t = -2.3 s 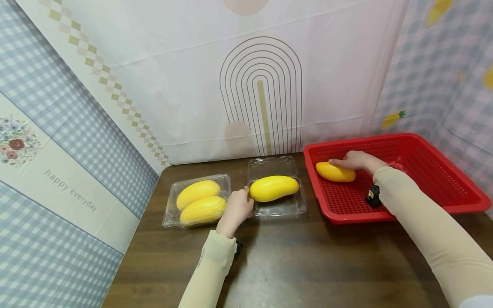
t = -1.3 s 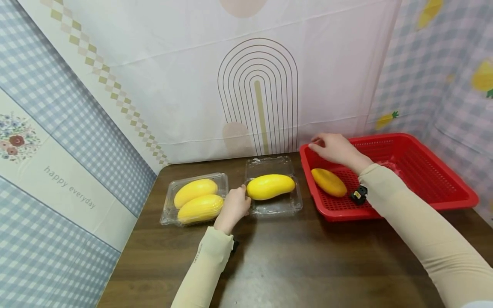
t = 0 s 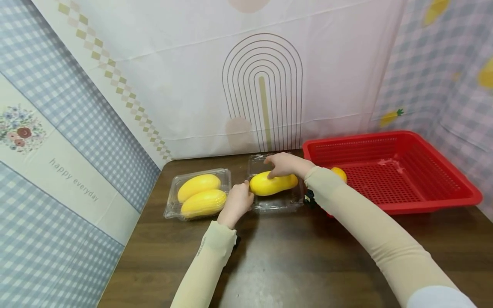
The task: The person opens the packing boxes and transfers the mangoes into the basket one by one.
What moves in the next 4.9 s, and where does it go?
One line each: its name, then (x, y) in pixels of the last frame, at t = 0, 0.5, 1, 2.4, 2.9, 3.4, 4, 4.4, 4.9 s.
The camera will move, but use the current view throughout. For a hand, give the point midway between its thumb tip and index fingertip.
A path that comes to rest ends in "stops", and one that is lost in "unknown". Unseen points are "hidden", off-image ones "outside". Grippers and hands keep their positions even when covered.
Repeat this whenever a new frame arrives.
large yellow mango: (273, 183) (274, 186) (274, 187) (271, 179) (270, 166) (279, 155) (301, 146) (312, 147) (322, 156)
right hand: (268, 170) (268, 184) (268, 188) (267, 178) (268, 163) (278, 150) (301, 140) (311, 140) (321, 147)

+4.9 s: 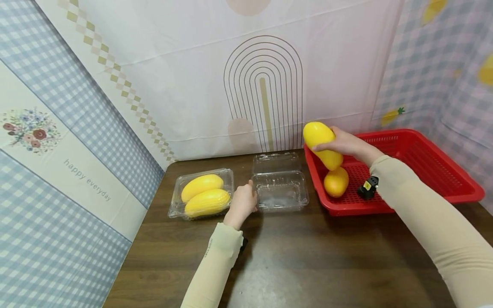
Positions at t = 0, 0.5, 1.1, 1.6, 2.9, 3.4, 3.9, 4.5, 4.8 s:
large yellow mango: (323, 146) (333, 156) (344, 168) (347, 177) (349, 183) (349, 181) (349, 178) (346, 188) (346, 188)
right hand: (321, 138) (333, 146) (345, 159) (347, 167) (350, 169) unknown

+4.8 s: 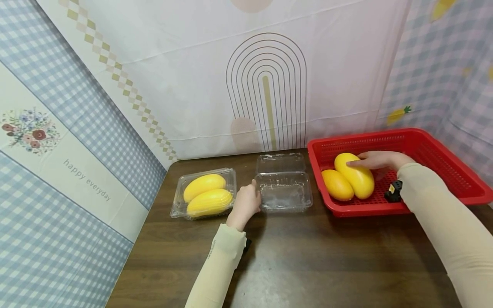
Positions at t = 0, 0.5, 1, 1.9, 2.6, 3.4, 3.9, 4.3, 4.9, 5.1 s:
large yellow mango: (355, 175) (359, 180) (358, 188) stops
clear clamshell box with two mangoes: (205, 193) (205, 193) (205, 193) (205, 193) (205, 193) (205, 193) (204, 198) (209, 196) (216, 192) (216, 191)
left hand: (259, 184) (259, 182) (261, 180) (250, 176) (211, 185) (174, 191) (176, 196) (182, 195) (189, 190) (189, 189)
right hand: (356, 163) (359, 164) (359, 159) (313, 155) (274, 178) (241, 190) (234, 197) (231, 199) (241, 199) (242, 200)

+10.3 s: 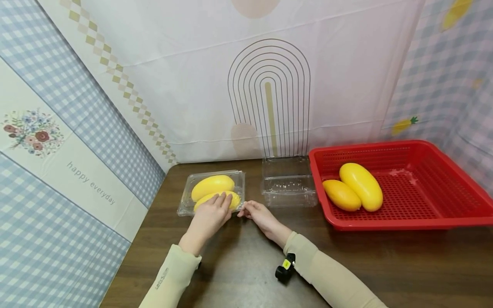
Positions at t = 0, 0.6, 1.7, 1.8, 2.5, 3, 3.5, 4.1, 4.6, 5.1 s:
left hand: (233, 202) (231, 204) (233, 204) (233, 204) (235, 201) (239, 202) (241, 202) (234, 198) (223, 195) (210, 196)

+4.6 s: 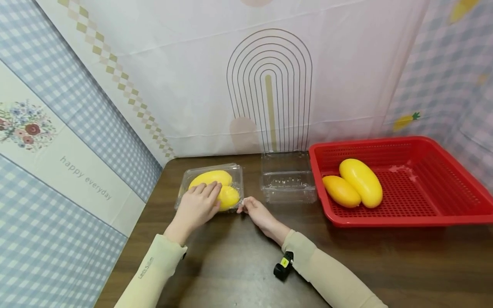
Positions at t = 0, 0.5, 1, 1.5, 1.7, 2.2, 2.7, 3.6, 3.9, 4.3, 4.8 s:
left hand: (221, 192) (208, 192) (204, 182) (203, 174) (209, 182) (214, 194) (214, 195) (203, 198) (197, 198) (196, 195) (182, 184)
right hand: (244, 204) (244, 204) (245, 205) (245, 205) (245, 204) (241, 203) (219, 208) (218, 213) stops

